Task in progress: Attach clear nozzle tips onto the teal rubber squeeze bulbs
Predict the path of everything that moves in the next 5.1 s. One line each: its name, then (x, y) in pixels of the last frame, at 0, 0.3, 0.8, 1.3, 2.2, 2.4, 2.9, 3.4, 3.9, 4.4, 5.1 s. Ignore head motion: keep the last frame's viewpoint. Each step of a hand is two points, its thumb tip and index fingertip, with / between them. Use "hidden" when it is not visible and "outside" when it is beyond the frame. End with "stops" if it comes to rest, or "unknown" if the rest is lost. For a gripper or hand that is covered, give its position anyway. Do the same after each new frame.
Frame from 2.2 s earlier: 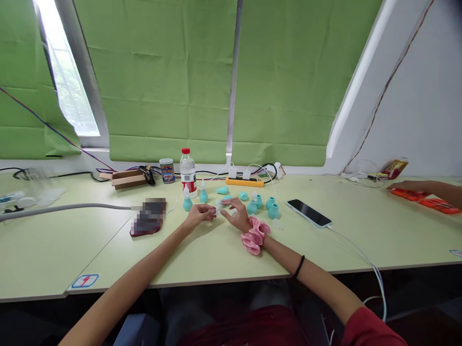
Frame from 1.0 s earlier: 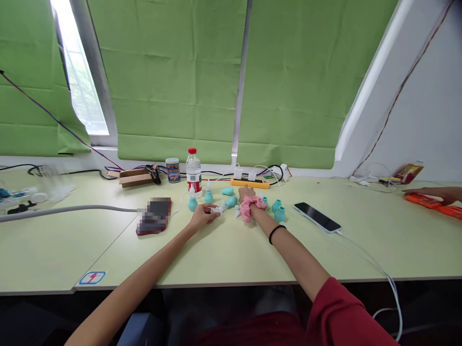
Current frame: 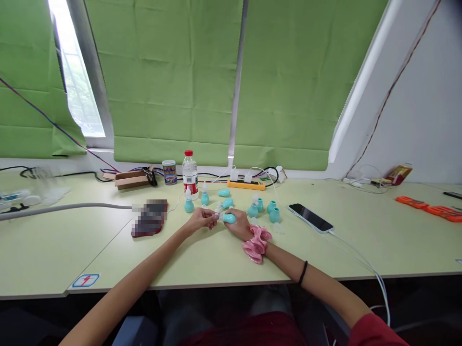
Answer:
teal rubber squeeze bulb: (230, 218) (231, 216) (230, 217) (230, 217) (242, 208) (244, 206) (232, 215) (234, 213) (233, 218) stops
clear nozzle base: (219, 215) (220, 214) (220, 216) (223, 213) (239, 203) (242, 201) (225, 210) (229, 209) (228, 215) (228, 217) (228, 221)
left hand: (219, 217)/(221, 219) (222, 218)/(224, 216) (222, 219)/(225, 214) (207, 217)/(214, 209) (239, 223)/(243, 215) (234, 222)/(239, 219) (219, 212)/(220, 209) (221, 226)/(224, 225) (220, 217)/(221, 212) (222, 220)/(222, 217) (221, 225)/(222, 221)

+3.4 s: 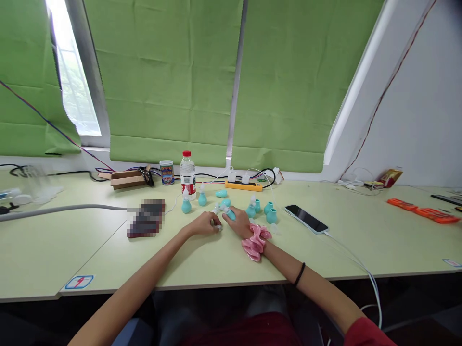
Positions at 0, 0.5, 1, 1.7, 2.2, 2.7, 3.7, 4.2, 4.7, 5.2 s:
teal rubber squeeze bulb: (231, 214) (231, 219) (231, 219) (231, 222) (230, 221) (230, 222) (232, 195) hidden hidden hidden
clear nozzle base: (226, 210) (225, 216) (225, 218) (225, 222) (224, 220) (224, 222) hidden hidden hidden hidden
clear nozzle tip: (218, 227) (218, 215) (218, 217) (218, 221) (219, 219) (218, 221) hidden hidden hidden hidden
left hand: (218, 227)/(221, 226) (217, 218)/(218, 213) (219, 221)/(219, 218) (218, 226)/(219, 222) (218, 224)/(219, 221) (220, 226)/(220, 221) (219, 211)/(215, 218) (207, 217)/(211, 214) (208, 217)/(212, 209) (210, 219)/(217, 214)
right hand: (224, 215)/(225, 214) (226, 221)/(228, 220) (228, 219)/(229, 221) (226, 225)/(228, 228) (226, 223)/(227, 224) (225, 227)/(228, 228) (228, 199)/(231, 205) unknown

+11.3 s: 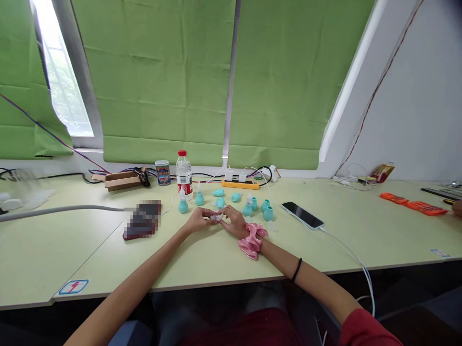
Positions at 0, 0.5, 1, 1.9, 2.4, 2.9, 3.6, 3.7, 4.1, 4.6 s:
teal rubber squeeze bulb: (268, 213) (268, 213) (268, 213) (254, 203) (223, 216) (218, 223) (217, 224) (215, 223) (218, 225) (224, 224)
clear nozzle tip: (217, 217) (216, 218) (216, 218) (215, 215) (210, 212) (210, 220) (209, 222) (209, 221) (210, 225) (215, 224)
left hand: (219, 222)/(221, 215) (220, 221)/(221, 215) (218, 221)/(220, 217) (218, 220)/(218, 215) (214, 210)/(209, 214) (210, 207)/(206, 218) (205, 211)/(202, 218) (204, 212)/(202, 219) (208, 212)/(203, 221) (212, 210)/(212, 224)
right hand: (221, 220)/(216, 216) (220, 221)/(216, 215) (220, 222)/(216, 215) (252, 209)/(254, 200) (222, 220)/(217, 213) (218, 226)/(217, 224) (217, 227)/(215, 223) (217, 227)/(214, 223) (217, 231)/(216, 231) (215, 230)/(223, 231)

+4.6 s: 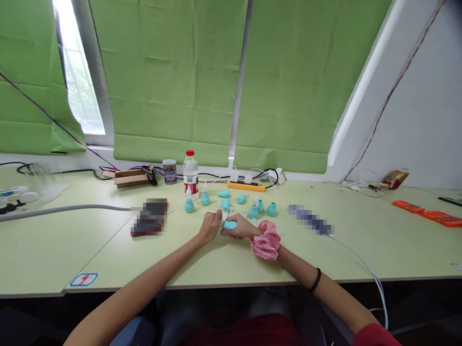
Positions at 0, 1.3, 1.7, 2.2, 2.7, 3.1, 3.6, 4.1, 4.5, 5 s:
teal rubber squeeze bulb: (230, 225) (252, 218) (228, 221) (230, 220) (232, 221) (235, 229) (236, 226) (200, 203) (199, 205) (200, 210)
clear nozzle tip: (222, 224) (244, 214) (221, 214) (222, 215) (223, 216) (224, 214) (224, 211) (210, 202) (200, 195) (198, 199)
left hand: (219, 210)/(218, 224) (230, 217)/(235, 213) (217, 209)/(220, 208) (219, 209)/(221, 212) (220, 210)/(223, 216) (221, 209)/(225, 214) (225, 211)/(229, 210) (208, 202)/(208, 199) (201, 200)/(200, 188) (198, 197)/(198, 188)
right hand: (221, 230)/(229, 231) (243, 219)/(245, 213) (222, 222)/(223, 221) (223, 222)/(224, 223) (221, 222)/(227, 225) (223, 218)/(225, 224) (225, 214)/(224, 221) (232, 216)/(229, 209) (225, 220)/(223, 213) (229, 195)/(225, 197)

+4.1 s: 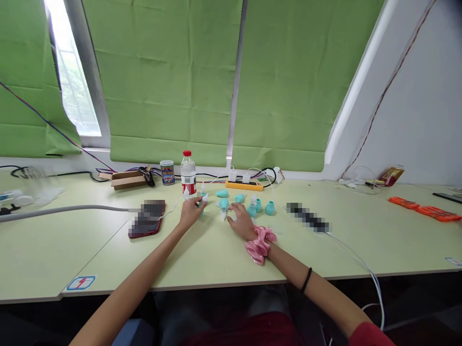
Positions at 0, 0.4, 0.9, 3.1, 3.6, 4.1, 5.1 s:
teal rubber squeeze bulb: (224, 204) (224, 204) (221, 203) (213, 201) stops
clear nozzle tip: (207, 203) (197, 196) stops
left hand: (205, 202)/(206, 200) (199, 201)/(197, 189) (196, 198)/(195, 189) (276, 229)/(285, 230) (236, 216)/(238, 201) (252, 226)/(264, 225) (233, 223)/(238, 215)
right hand: (230, 217)/(227, 209) (223, 220)/(221, 214) (227, 195)/(223, 197) (207, 183)/(208, 186) (264, 166)/(252, 170) (235, 166)/(215, 173) (247, 216)/(245, 213)

